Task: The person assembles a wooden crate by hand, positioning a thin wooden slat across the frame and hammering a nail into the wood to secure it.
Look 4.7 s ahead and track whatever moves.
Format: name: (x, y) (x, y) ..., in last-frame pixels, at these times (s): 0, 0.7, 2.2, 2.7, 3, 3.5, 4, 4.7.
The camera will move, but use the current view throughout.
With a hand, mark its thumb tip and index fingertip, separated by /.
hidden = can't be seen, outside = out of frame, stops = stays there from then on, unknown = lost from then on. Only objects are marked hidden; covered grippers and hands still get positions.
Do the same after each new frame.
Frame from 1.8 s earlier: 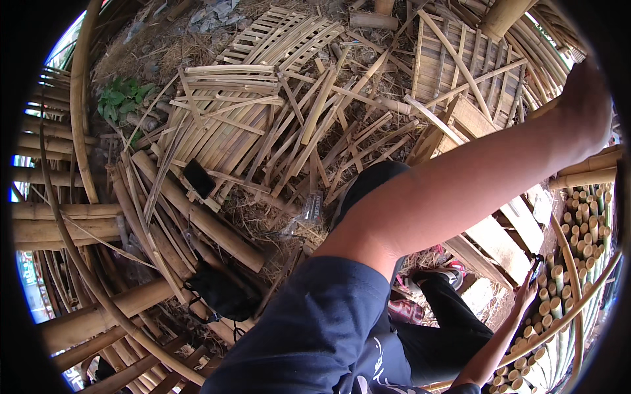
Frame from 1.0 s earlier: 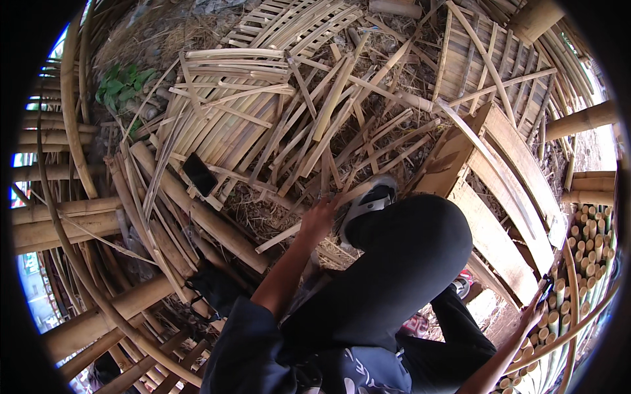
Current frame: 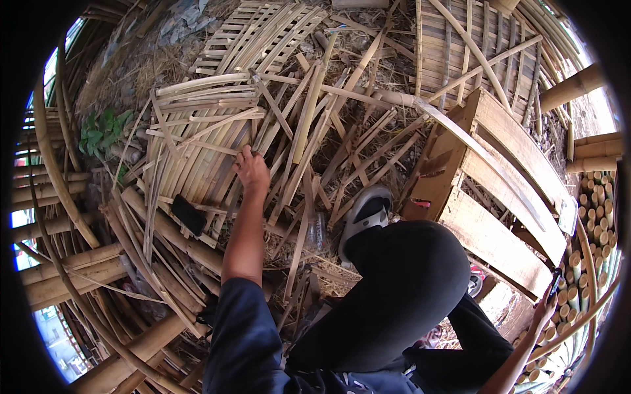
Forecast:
narrow pale bamboo slat: (273, 128) (256, 133) (285, 136) (292, 141) stops
left hand: (260, 162)/(257, 156) (244, 163)/(253, 166) (261, 187)/(247, 179) (374, 162)/(375, 150) (366, 150)/(366, 139) (367, 146)/(367, 138) (375, 183)/(375, 178) (375, 178)/(376, 172)

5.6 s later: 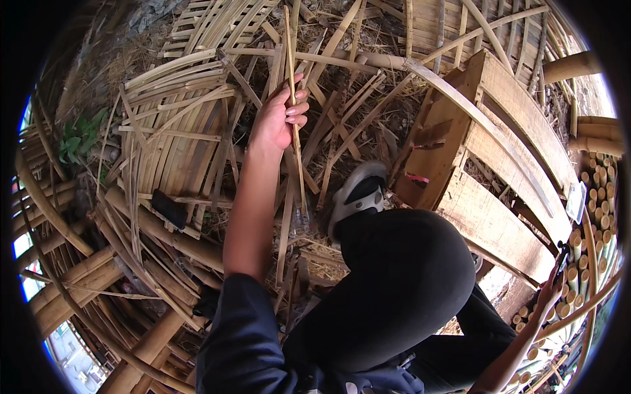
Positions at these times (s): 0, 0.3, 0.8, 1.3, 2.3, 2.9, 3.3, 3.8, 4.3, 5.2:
light bamboo slat: (295, 116) (267, 93) (277, 106) stops
left hand: (288, 84)/(300, 76) (254, 106)/(239, 96) (352, 150)/(354, 131) (331, 171)/(326, 150) (309, 179)/(303, 165) (293, 179)/(283, 159) (338, 190)/(330, 168) (244, 158)/(232, 144) (232, 165)/(225, 156) (249, 202)/(238, 187)

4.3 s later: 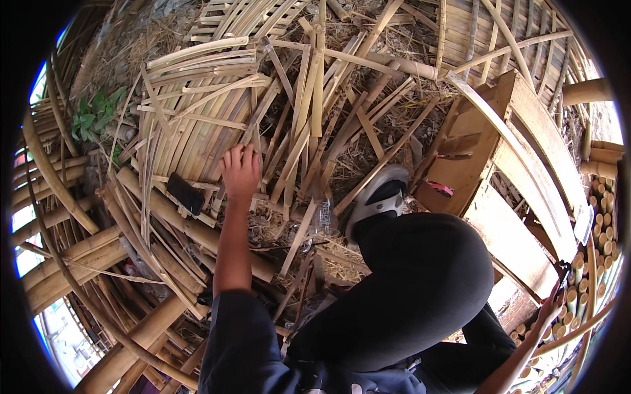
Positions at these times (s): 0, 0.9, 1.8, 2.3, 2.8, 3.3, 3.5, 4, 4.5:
thin bamboo strip: hidden (257, 136) (256, 143) (256, 143) (256, 143) (255, 172) (258, 175) (257, 184) (252, 183)
left hand: (251, 155)/(245, 145) (264, 194)/(254, 179) (240, 202)/(229, 188) (249, 199)/(229, 189) (247, 200)/(235, 193) (255, 216)/(248, 213) (253, 225)/(250, 225) (257, 239)/(258, 240) (260, 245)/(253, 241)

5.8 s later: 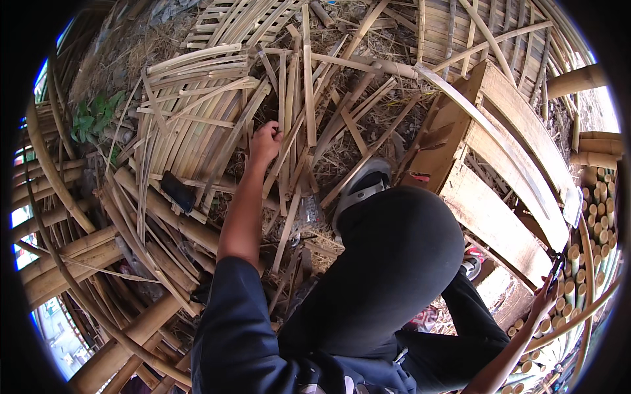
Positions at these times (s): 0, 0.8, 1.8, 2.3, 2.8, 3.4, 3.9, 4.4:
yellowish bamboo slat: (309, 77) (309, 77) (309, 77) (309, 77) (309, 77) (309, 77) (306, 63) (312, 83)
light bamboo slat: (290, 108) (277, 125) (242, 83) (184, 63) (204, 100) (266, 145) (273, 165) (273, 165)
left hand: (284, 130)/(279, 127) (291, 128)/(285, 118) (241, 72)/(249, 75) (177, 5)/(197, 6) (200, 44)/(218, 52) (261, 139)/(252, 134) (328, 128)/(313, 115) (319, 142)/(317, 140)

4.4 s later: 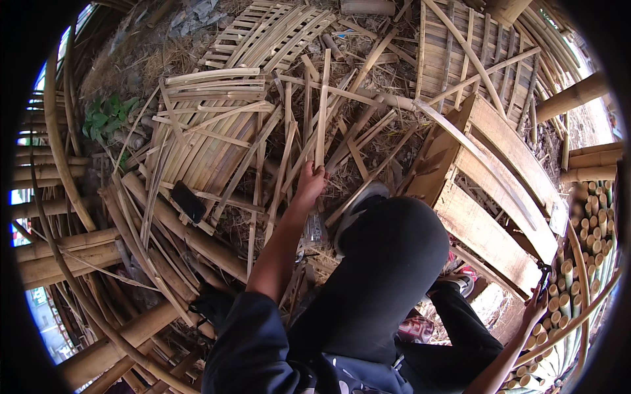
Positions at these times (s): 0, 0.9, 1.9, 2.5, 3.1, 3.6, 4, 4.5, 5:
black claw hammer: (543, 281) (545, 284) (544, 278) (541, 277) (543, 276) (544, 279) (554, 290) (565, 314) (562, 313)
wide pale bamboo slat: (351, 146) (351, 146) (340, 126) (335, 121) (321, 154) (336, 123) (483, 149) (498, 257) (488, 256)
yellowish bamboo slat: (322, 110) (270, 82) (273, 125) (273, 125) (273, 125) hidden hidden hidden hidden
left hand: (323, 165)/(322, 164) (262, 161)/(267, 159) (364, 164)/(358, 164) (352, 141)/(356, 149) (315, 183)/(322, 189) (287, 270)/(299, 278) (352, 329)/(373, 324) (448, 308)/(440, 300) (440, 314)/(435, 305)
right hand: (539, 285)/(538, 286) (542, 286)/(539, 286) (540, 282)/(539, 284) (538, 281)/(537, 281) (540, 281)/(538, 281) (542, 282)/(539, 280) (550, 293)/(549, 290) (562, 314)/(556, 312) (558, 315)/(552, 313)

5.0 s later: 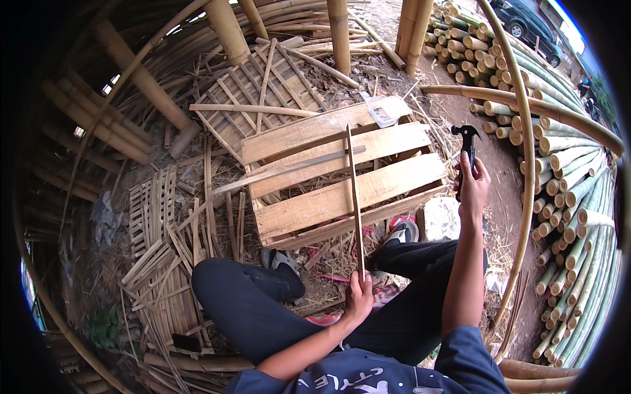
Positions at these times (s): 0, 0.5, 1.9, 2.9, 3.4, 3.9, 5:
black claw hammer: (467, 148) (450, 153) (388, 207) (366, 221) (368, 226) (391, 219) (374, 220)
wide pale bamboo slat: (356, 207) (371, 223) (378, 221) (356, 221) stops
left hand: (370, 276)/(363, 275) (386, 283)/(391, 284) (377, 284)/(367, 281) (294, 165)/(293, 158) (335, 171)/(334, 148) (340, 174)/(343, 153) (336, 176)/(342, 153)
right hand: (463, 155)/(460, 161) (448, 157)/(443, 157) (376, 223)/(383, 215) (356, 236)/(367, 224) (358, 239)/(369, 228) (379, 226)/(389, 222) (365, 232)/(374, 224)

